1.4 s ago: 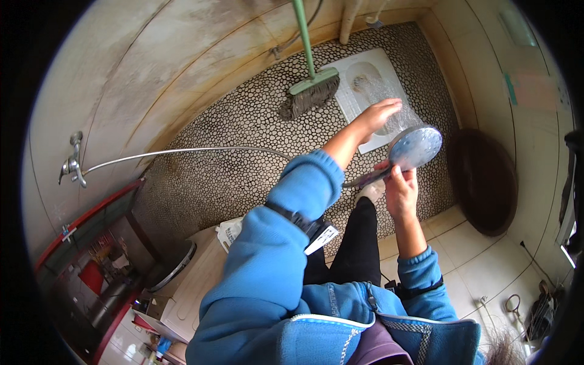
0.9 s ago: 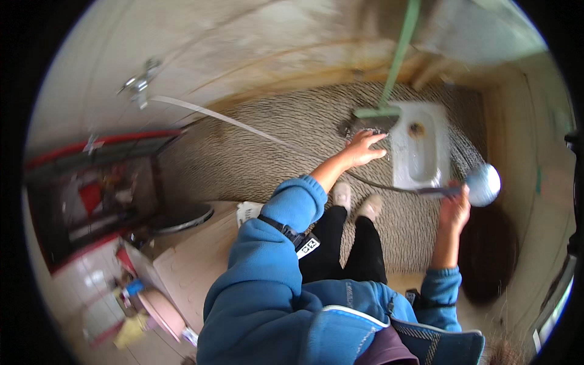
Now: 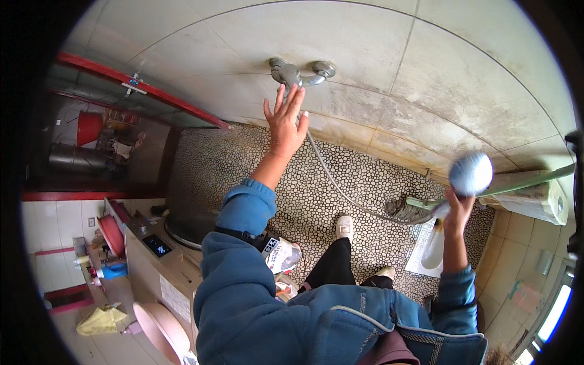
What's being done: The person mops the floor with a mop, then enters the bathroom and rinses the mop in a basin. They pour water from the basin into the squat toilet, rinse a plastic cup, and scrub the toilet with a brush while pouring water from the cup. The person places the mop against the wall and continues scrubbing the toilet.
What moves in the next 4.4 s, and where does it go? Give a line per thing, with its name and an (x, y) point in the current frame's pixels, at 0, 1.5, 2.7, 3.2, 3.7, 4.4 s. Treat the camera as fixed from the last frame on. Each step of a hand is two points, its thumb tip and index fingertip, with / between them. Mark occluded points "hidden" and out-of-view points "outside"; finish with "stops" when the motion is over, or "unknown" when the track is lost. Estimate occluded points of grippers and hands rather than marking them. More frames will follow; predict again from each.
round handheld shower head: (470, 175) (248, 72) (338, 81) stops
green long-handled broom: (497, 191) (497, 191) (497, 191) (523, 208) (505, 308) (530, 297)
left hand: (307, 112)/(304, 90) (232, 86)/(239, 87) (326, 158)/(320, 156) (492, 178)/(490, 164) (544, 206)/(554, 198) (545, 208)/(558, 199)
right hand: (449, 191)/(462, 180) (435, 202)/(438, 192) (544, 185)/(556, 196) (542, 214)/(545, 212) (520, 339)/(523, 340) (542, 318)/(544, 317)

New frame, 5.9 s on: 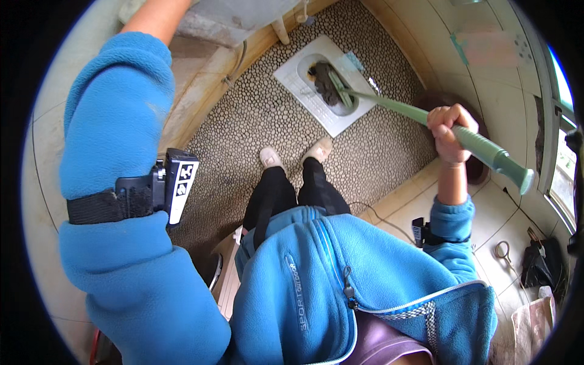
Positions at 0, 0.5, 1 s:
green long-handled broom: (406, 110) (415, 110) (436, 130)
right hand: (452, 128)/(463, 129) (453, 123)/(461, 126) (514, 194)/(517, 187)

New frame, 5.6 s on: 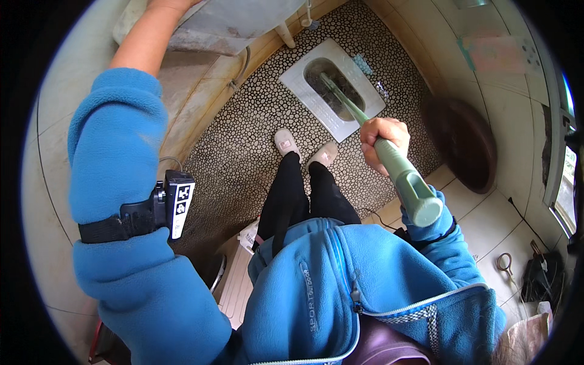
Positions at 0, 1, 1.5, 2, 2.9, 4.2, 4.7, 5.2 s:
green long-handled broom: (363, 120) hidden hidden (456, 92) outside hidden hidden hidden

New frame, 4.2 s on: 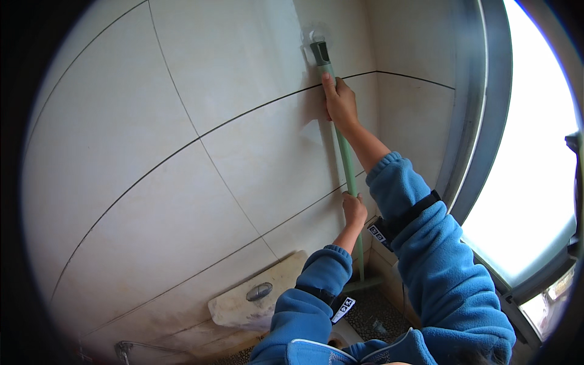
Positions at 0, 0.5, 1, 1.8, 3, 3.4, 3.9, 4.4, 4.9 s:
round handheld shower head: (126, 348) (126, 348) (126, 348) (126, 348) (110, 341) (219, 364) outside outside outside
green long-handled broom: (349, 169) (354, 168) hidden hidden hidden hidden (341, 283) stops
chrome faucet lever: hidden hidden (126, 358) (126, 358) hidden (122, 347) stops
left hand: (360, 193)/(350, 192) (361, 196)/(354, 193) (293, 340)/(291, 339) outside outside (127, 349)/(134, 352) (162, 364)/(171, 363) outside outside
right hand: (326, 72)/(329, 92) (332, 85)/(337, 93) unknown

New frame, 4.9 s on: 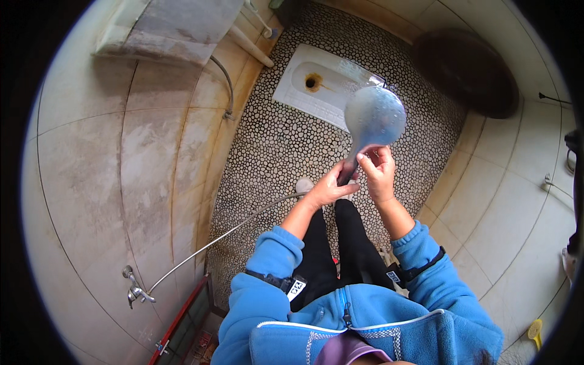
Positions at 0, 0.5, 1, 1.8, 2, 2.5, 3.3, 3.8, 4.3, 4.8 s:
round handheld shower head: (373, 119) (301, 93) (251, 100) (246, 53) (254, 42) (252, 39) (281, 54) (297, 70) (318, 83) (321, 112)
white toilet brush: (258, 18) (258, 18) (258, 27) (360, 67) (380, 71) (322, 33) (315, 58) (376, 106) (391, 123) (370, 148)
left hand: (356, 180)/(355, 162) (303, 140)/(295, 132) (261, 114)/(256, 111) (279, 65)/(270, 62) (286, 61)/(279, 56) (288, 59)/(281, 55) (307, 75)/(301, 70) (316, 91)/(311, 85) (323, 102)/(321, 96) (323, 134)/(321, 127)
right hand: (361, 158)/(364, 150) (298, 61)/(287, 68) outside/(250, 6) (363, 85)/(363, 87) (383, 84)/(384, 91) (325, 45)/(328, 49) (321, 73)/(324, 80) (369, 116)/(369, 124) (386, 130)/(388, 140) (374, 160)/(379, 168)

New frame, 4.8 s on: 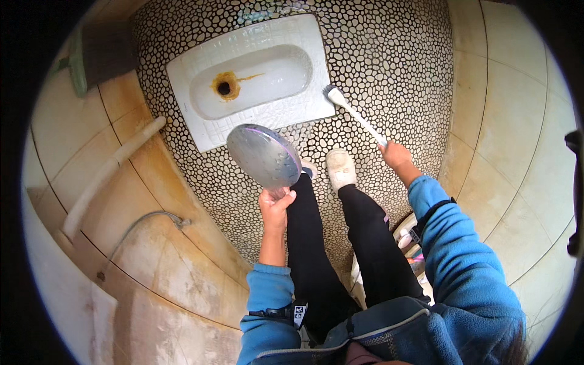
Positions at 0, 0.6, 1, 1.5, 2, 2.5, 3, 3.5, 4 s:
round handheld shower head: (265, 158) (285, 204) (261, 239) (235, 259) (235, 275) (283, 287) (256, 278) (220, 203) (234, 168)
white toilet brush: (356, 115) (326, 120) (343, 132) (269, 124) (221, 157) (283, 140) (246, 137) (268, 75) (272, 84)
left hand: (294, 192)/(284, 186) (317, 224)/(309, 224) (300, 247)/(291, 248) (275, 252)/(266, 255) (271, 263)/(264, 267) (312, 271)/(308, 274) (293, 261)/(286, 265) (272, 206)/(262, 210) (275, 180)/(269, 185)
right hand: (375, 139)/(386, 142) (347, 148)/(358, 148) (359, 155)/(371, 155) (296, 139)/(312, 134) (246, 160)/(255, 153) (318, 148)/(329, 140) (280, 138)/(289, 130) (298, 75)/(305, 67) (299, 79)/(308, 75)

